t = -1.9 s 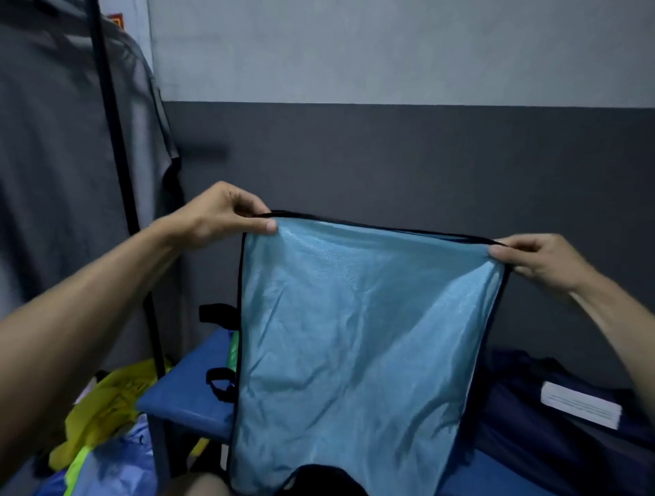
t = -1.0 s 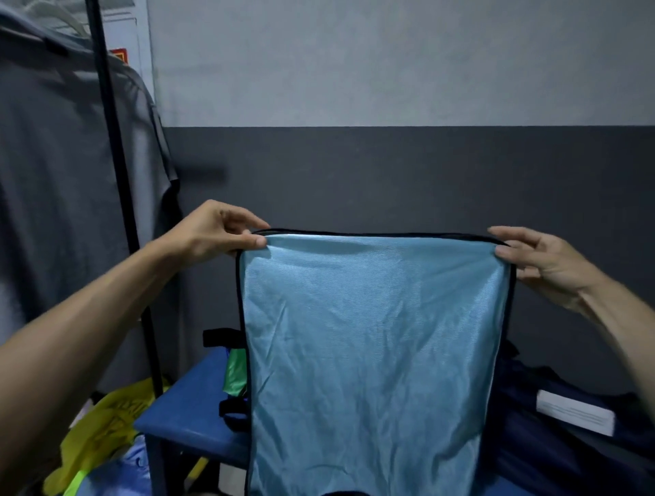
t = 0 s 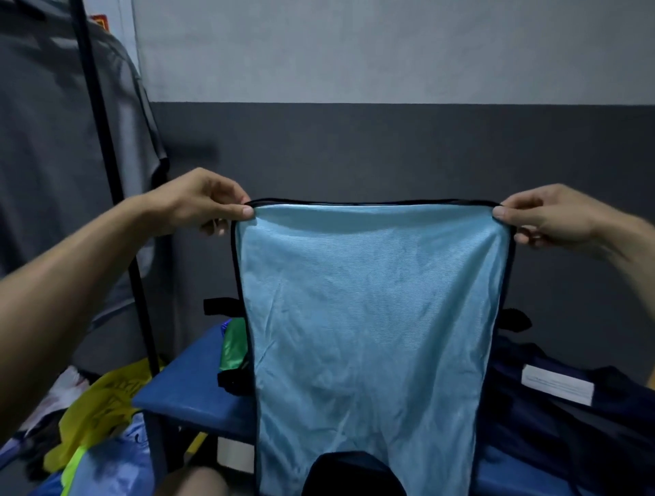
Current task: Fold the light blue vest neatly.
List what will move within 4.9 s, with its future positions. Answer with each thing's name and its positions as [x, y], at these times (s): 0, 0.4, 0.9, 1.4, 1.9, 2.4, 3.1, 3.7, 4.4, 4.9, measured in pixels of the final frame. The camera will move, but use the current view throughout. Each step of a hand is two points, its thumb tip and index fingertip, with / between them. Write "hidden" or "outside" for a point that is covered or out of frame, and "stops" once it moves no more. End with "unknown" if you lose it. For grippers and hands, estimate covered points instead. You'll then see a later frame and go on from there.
light blue satin vest with black trim: [370, 343] [361, 344] [346, 363] [348, 372] [348, 391] [357, 382] [365, 359] [372, 357] [373, 359] [374, 370]
left hand: [255, 213]/[249, 216] [273, 225]/[261, 233] [338, 230]/[337, 237] [351, 246]/[349, 248] [349, 248]/[351, 259] [341, 242]/[357, 254] [350, 276]/[344, 259] [355, 305]/[352, 302] [345, 300]/[332, 307] [334, 301]/[329, 294]
right hand: [493, 215]/[494, 226] [462, 234]/[463, 241] [376, 231]/[383, 237] [358, 243]/[359, 251] [356, 241]/[356, 251] [344, 254]/[364, 263] [383, 246]/[377, 243] [393, 236]/[387, 234] [402, 241]/[397, 237] [406, 257]/[401, 251]

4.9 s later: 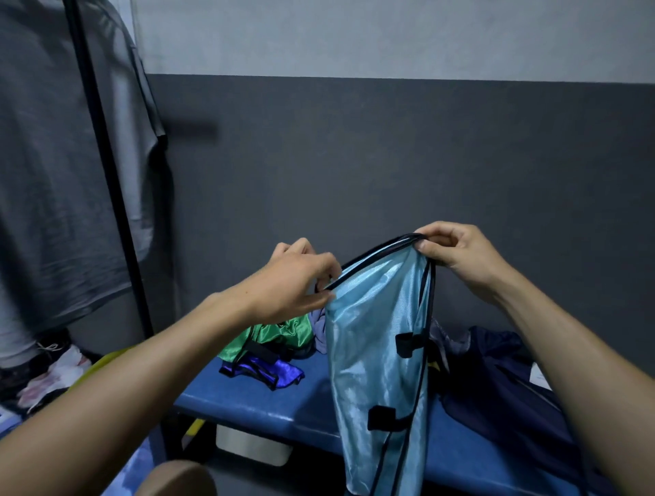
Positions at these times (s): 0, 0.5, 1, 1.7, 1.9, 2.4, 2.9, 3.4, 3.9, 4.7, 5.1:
light blue satin vest with black trim: [379, 368] [371, 375] [375, 379] [375, 386] [377, 388] [379, 383] [383, 383] [349, 381] [373, 383] [378, 383] [389, 384]
left hand: [338, 293]/[332, 285] [327, 282]/[322, 289] [332, 293]/[317, 298] [374, 279]/[374, 278] [370, 299]/[353, 305] [325, 288]/[313, 299] [297, 303]/[297, 297] [299, 271]/[294, 277] [303, 311]/[313, 301] [320, 296]/[304, 306] [318, 318]/[306, 317]
right hand: [417, 247]/[412, 240] [424, 265]/[415, 262] [411, 264]/[411, 258] [391, 258]/[387, 250] [392, 255]/[388, 247] [401, 264]/[398, 259] [406, 269]/[404, 261] [402, 299]/[401, 289] [401, 279]/[401, 270] [414, 276]/[413, 267] [416, 285]/[416, 275]

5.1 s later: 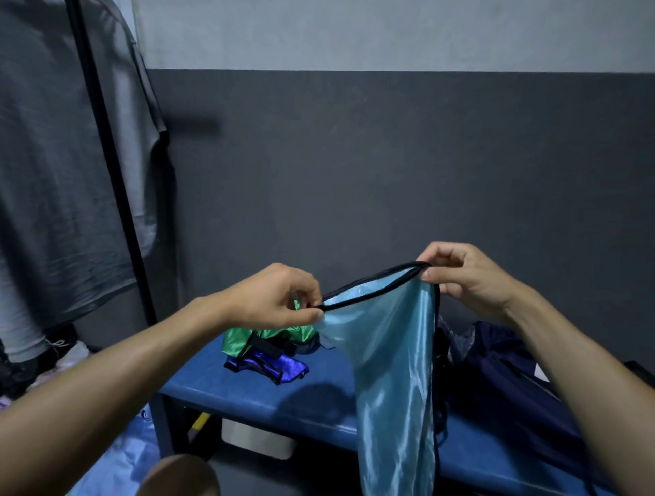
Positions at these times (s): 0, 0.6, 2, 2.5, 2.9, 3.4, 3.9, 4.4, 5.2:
light blue satin vest with black trim: [394, 378] [362, 387] [369, 366] [365, 367] [303, 346] [300, 342] [294, 345] [294, 340] [287, 375]
left hand: [322, 313]/[311, 312] [320, 294]/[319, 294] [309, 271]/[308, 273] [366, 246]/[359, 258] [347, 225]/[339, 229] [345, 216]/[339, 218] [333, 222]/[325, 224] [337, 211]/[328, 215] [206, 291]/[201, 298]
right hand: [421, 279]/[421, 269] [408, 295]/[414, 290] [400, 254]/[399, 258] [368, 251]/[375, 249] [355, 329]/[353, 324] [330, 384]/[331, 358] [327, 345]/[345, 355] [310, 381]/[309, 361] [364, 377]/[363, 379]

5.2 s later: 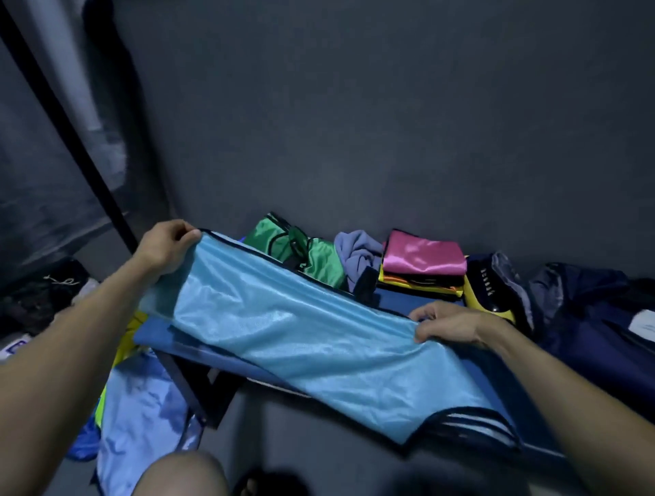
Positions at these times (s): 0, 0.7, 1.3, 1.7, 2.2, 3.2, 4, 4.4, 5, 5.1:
light blue satin vest with black trim: [312, 337] [319, 348] [313, 356] [316, 350] [313, 353] [312, 350] [323, 350] [327, 349] stops
left hand: [199, 232]/[195, 241] [201, 275]/[195, 285] [395, 327]/[400, 316] [462, 414]/[445, 384] [450, 398]/[441, 396] [455, 401]/[456, 399] [486, 346]/[496, 329] [494, 365]/[486, 357] [507, 352]/[501, 341] [508, 343]/[501, 342]
right hand: [411, 341]/[408, 341] [436, 346]/[456, 333] [451, 361]/[447, 345] [471, 365]/[478, 355] [494, 356]/[508, 382] [494, 363]/[510, 330] [487, 350]/[512, 308] [497, 355]/[519, 319] [501, 353]/[520, 332] [505, 354]/[520, 339]

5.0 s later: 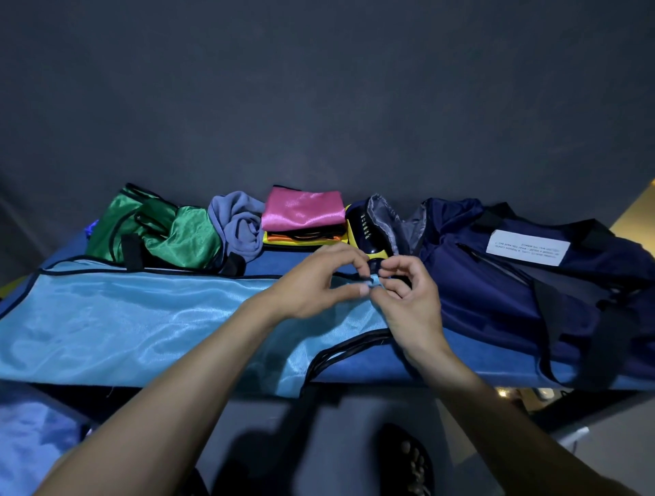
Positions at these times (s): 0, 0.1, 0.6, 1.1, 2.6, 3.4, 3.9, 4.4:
light blue satin vest with black trim: [179, 327] [180, 327] [190, 326] [193, 326] [354, 335] [308, 347] [271, 350] [259, 355]
left hand: [369, 289]/[365, 279] [370, 280]/[365, 281] [376, 274]/[364, 279] [380, 273]/[373, 270] [296, 337]/[295, 306] [210, 290]/[214, 275] [219, 293]/[211, 285] [206, 298]/[196, 287]
right hand: [367, 291]/[380, 267] [370, 291]/[380, 274] [371, 289]/[383, 287] [378, 297]/[390, 286] [546, 273]/[541, 283] [410, 280]/[421, 294] [224, 278]/[233, 284] [211, 297]/[211, 277]

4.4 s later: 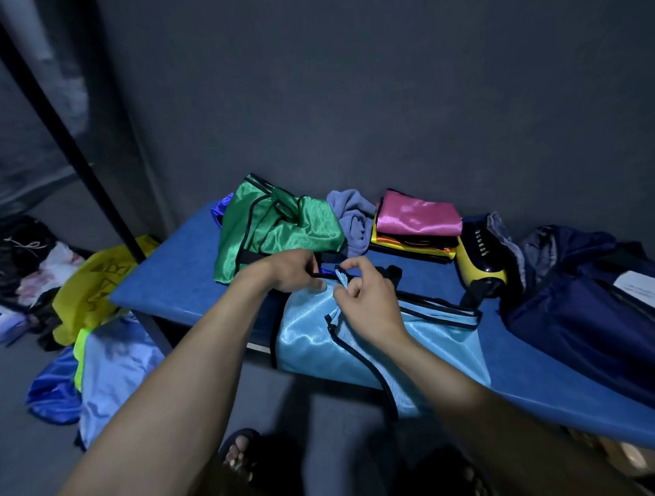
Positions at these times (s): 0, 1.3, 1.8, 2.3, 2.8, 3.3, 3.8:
light blue satin vest with black trim: [374, 350] [367, 347] [372, 346] [373, 335] [379, 330] [394, 325] [397, 322]
left hand: [326, 286]/[316, 274] [322, 274]/[330, 255] [345, 265]/[346, 247] [345, 255]/[350, 239] [350, 238]/[358, 224] [374, 265]/[357, 255] [363, 250]/[350, 248]
right hand: [340, 286]/[341, 268] [340, 275]/[346, 269] [345, 272]/[352, 269] [356, 252]/[355, 252] [358, 240]/[363, 223] [380, 223]/[378, 228] [383, 235]/[388, 248]

